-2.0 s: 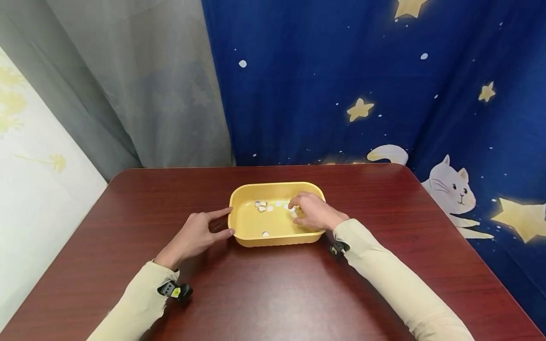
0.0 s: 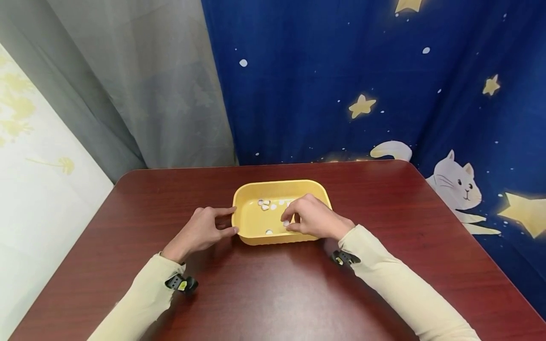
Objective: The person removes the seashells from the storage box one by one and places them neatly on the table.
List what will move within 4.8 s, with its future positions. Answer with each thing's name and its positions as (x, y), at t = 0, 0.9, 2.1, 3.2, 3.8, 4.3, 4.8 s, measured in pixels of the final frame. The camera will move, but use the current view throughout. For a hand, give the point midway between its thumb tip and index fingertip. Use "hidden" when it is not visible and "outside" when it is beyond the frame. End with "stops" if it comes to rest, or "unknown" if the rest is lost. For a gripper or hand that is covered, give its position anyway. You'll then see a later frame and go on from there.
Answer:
small white seashell: (287, 224) (262, 264) (255, 271) stops
right hand: (280, 226) (258, 270) (248, 276) (256, 248) (263, 211) (258, 208) (258, 209)

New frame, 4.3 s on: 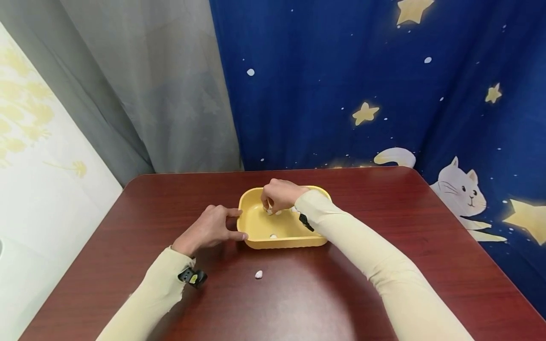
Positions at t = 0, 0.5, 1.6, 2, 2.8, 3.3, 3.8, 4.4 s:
larger white seashell: (270, 211) (269, 211) (275, 208) (278, 207) (280, 245) (276, 265) (274, 273) (272, 274)
right hand: (263, 212) (263, 213) (265, 207) (270, 211) (273, 248) (269, 267) (268, 275) (265, 276)

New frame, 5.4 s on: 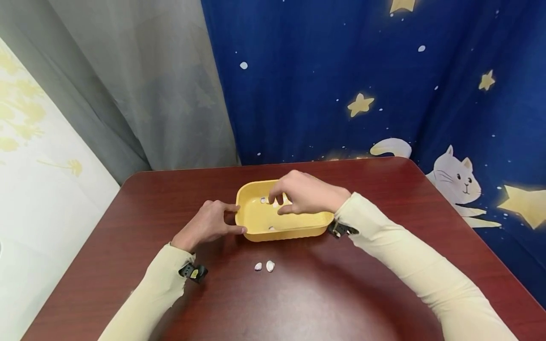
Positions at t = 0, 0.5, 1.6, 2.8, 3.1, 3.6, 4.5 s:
right hand: (270, 211) (261, 202) (261, 203) (260, 203) (260, 201) (262, 205) (275, 236)

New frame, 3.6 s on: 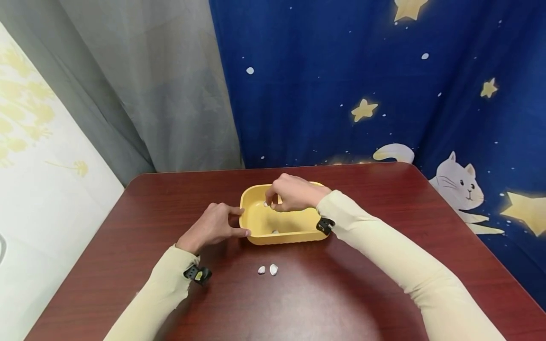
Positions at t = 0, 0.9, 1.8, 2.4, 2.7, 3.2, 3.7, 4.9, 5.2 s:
cream seashell: hidden (286, 238) (286, 265) stops
right hand: (266, 208) (279, 239) (283, 268) (283, 268) (286, 269) (288, 256) (283, 233) (262, 203) (264, 203)

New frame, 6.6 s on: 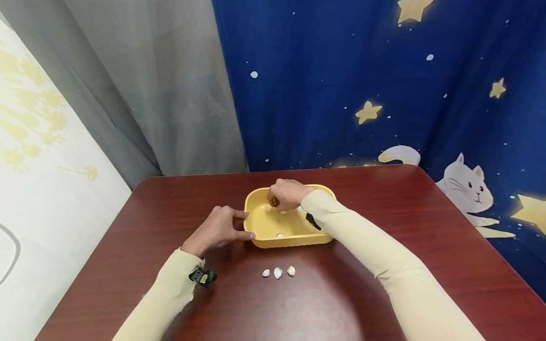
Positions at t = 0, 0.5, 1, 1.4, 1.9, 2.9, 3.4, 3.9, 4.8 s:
purple-tinged white seashell: hidden hidden (295, 214) (302, 233) (306, 263) (304, 269) stops
right hand: (270, 209) (277, 207) (289, 218) (297, 236) (302, 265) (302, 272) (300, 269) (300, 257) (289, 227)

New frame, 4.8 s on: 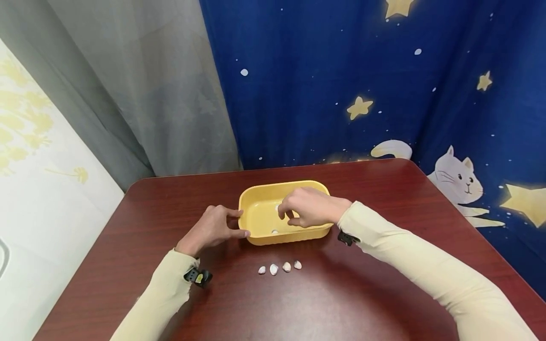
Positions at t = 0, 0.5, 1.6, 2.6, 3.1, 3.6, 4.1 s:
small white seashell: (278, 207) (278, 207) (277, 209) hidden hidden (288, 211) (303, 219)
right hand: (282, 223) (274, 207) (274, 210) (274, 205) (277, 207) (283, 215) (295, 224)

